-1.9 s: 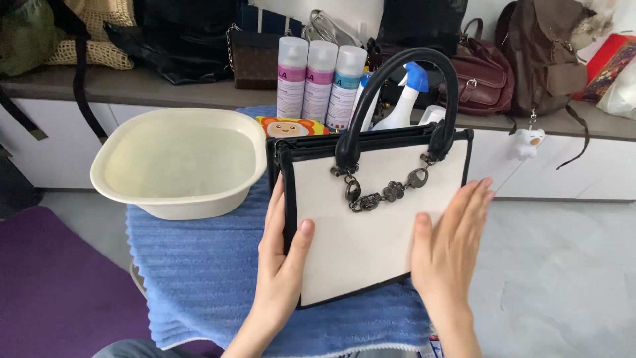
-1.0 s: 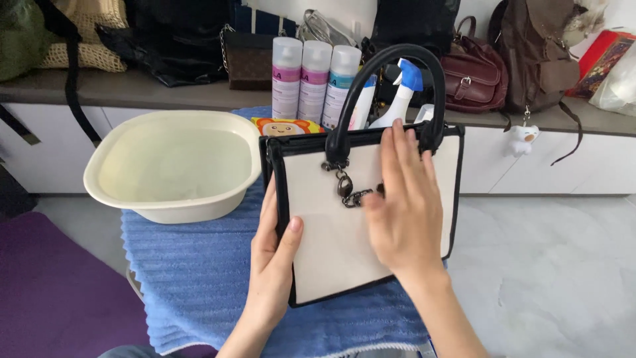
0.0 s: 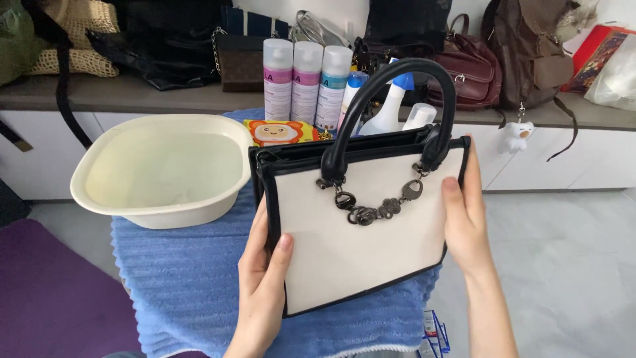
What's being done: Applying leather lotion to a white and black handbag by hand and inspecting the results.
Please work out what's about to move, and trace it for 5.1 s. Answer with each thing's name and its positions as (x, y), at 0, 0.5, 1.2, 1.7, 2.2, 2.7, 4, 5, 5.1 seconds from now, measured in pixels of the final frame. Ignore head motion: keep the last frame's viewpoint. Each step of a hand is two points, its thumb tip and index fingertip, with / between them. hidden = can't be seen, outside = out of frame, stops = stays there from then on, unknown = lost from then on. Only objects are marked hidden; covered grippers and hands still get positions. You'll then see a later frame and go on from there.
white and black handbag: (360, 221) (355, 211) (360, 213) (358, 212) (364, 237) (340, 218) (346, 210) stops
left hand: (286, 236)/(272, 192) (281, 225)/(275, 191) (286, 232)/(280, 237) (247, 225)/(247, 203) (288, 222)/(281, 233) (300, 228)/(291, 167) (306, 246)/(299, 185) (307, 251)/(290, 191) (314, 252)/(296, 191)
right hand: (450, 179)/(467, 142) (432, 221)/(426, 205) (295, 320)/(325, 260) (434, 220)/(460, 205) (449, 196)/(433, 190) (385, 272)/(361, 255) outside/(329, 246) (311, 345)/(301, 292) (330, 345)/(318, 302)

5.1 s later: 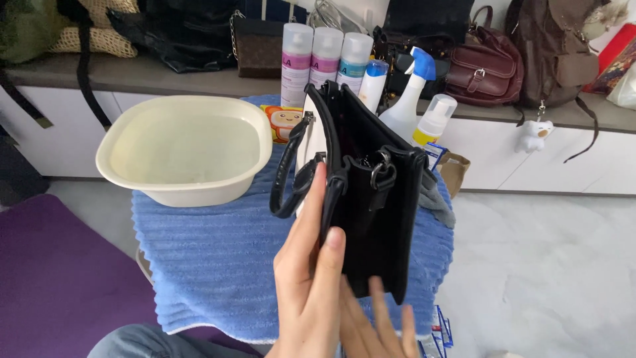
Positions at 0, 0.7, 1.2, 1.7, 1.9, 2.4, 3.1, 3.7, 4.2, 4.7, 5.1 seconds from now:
white and black handbag: (366, 194) (364, 195) (358, 187) (354, 180) (354, 176) (366, 153) (403, 177) (397, 173) (386, 170) (382, 170) (402, 174)
left hand: (334, 231)/(319, 172) (339, 229)/(321, 170) (327, 214)/(309, 158) (324, 184)/(304, 127) (323, 161)/(305, 102) (393, 276)/(339, 142) (397, 178)/(395, 155) (380, 166)/(373, 158) (319, 160)/(353, 155) (330, 159)/(348, 155) (380, 169)/(376, 150)
right hand: (339, 328)/(329, 286) (418, 287)/(392, 193) (327, 315)/(334, 266) outside/(322, 254) (353, 315)/(349, 301) (393, 234)/(394, 231) (458, 160)/(454, 138) (319, 291)/(353, 215) (344, 200)/(402, 103) (331, 304)/(338, 229) (376, 313)/(353, 277)

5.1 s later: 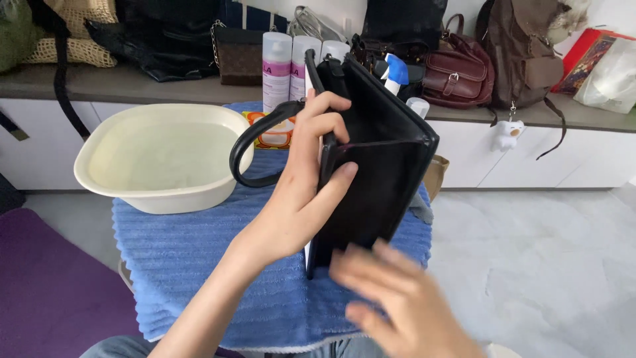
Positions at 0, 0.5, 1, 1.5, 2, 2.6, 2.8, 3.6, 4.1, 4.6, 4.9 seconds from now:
white and black handbag: (368, 167) (370, 166) (371, 167) (362, 163) (398, 165) (411, 147) (378, 168) (369, 211) (365, 210) (365, 208) (362, 206)
left hand: (348, 163)/(342, 146) (334, 205)/(317, 145) (332, 262)/(308, 211) (338, 252)/(303, 189) (321, 244)/(298, 204) (276, 187)/(226, 152) (269, 172)/(206, 130) (318, 194)/(294, 152) (354, 186)/(289, 162) (339, 170)/(288, 154) (336, 163)/(284, 147)
right hand: (353, 302)/(332, 270) (405, 196)/(421, 165) (380, 237)/(372, 219) (405, 190)/(375, 197) (454, 192)/(432, 172) (439, 186)/(428, 172) (413, 207)/(407, 195) (455, 207)/(457, 193) (355, 220)/(410, 191) (307, 244)/(327, 196) (325, 217)/(371, 169)

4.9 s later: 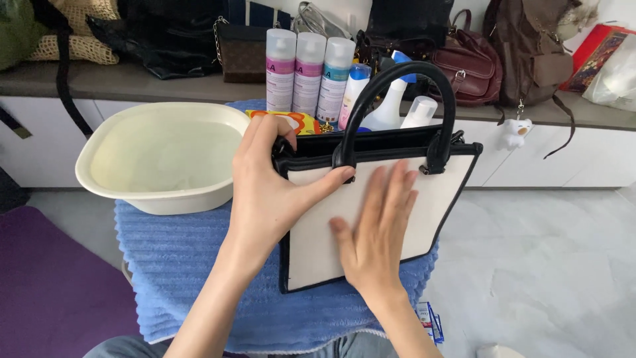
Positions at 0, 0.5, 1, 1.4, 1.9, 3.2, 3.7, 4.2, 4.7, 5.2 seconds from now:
white and black handbag: (372, 211) (365, 202) (365, 200) (371, 206) (372, 208) stops
left hand: (345, 167)/(291, 150) (339, 156)/(281, 142) (342, 165)/(286, 144) (343, 183)/(288, 154) (344, 186)/(290, 153) (345, 188)/(290, 158) (344, 187)/(289, 157) (348, 186)/(290, 159) (346, 186)/(291, 156) (336, 197)/(294, 156)
right hand: (331, 222)/(380, 172) (278, 281)/(289, 217) (271, 284)/(256, 271) (258, 252)/(281, 242) (257, 269)/(278, 254) (275, 277)/(261, 257) (307, 272)/(273, 259) (334, 260)/(309, 247) (347, 244)/(333, 221) (371, 249)/(354, 231)

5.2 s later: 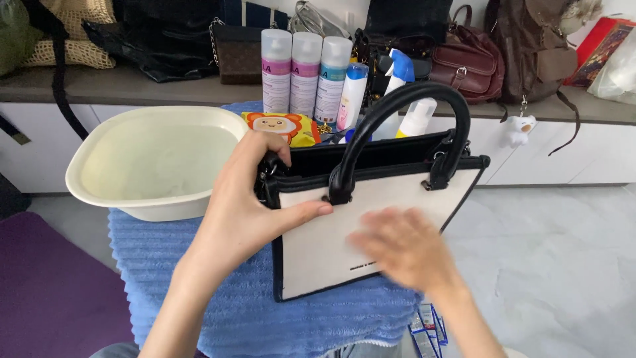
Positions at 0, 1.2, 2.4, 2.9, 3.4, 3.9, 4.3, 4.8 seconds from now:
white and black handbag: (370, 217) (361, 215) (364, 219) (365, 220) (366, 218) (374, 208) (387, 203) (349, 203)
left hand: (328, 205)/(284, 163) (308, 301)/(255, 222) (301, 259)/(283, 252) (296, 277)/(287, 264) (305, 275)/(293, 254) (284, 216)/(275, 197) (310, 120)/(315, 121) (283, 112)/(303, 102)
right hand: (369, 255)/(351, 237) (280, 281)/(254, 253) (458, 187)/(466, 163) (472, 200)/(439, 211) (441, 209)/(410, 222) (426, 258)/(442, 267) (371, 311)/(399, 275) (307, 345)/(337, 270)

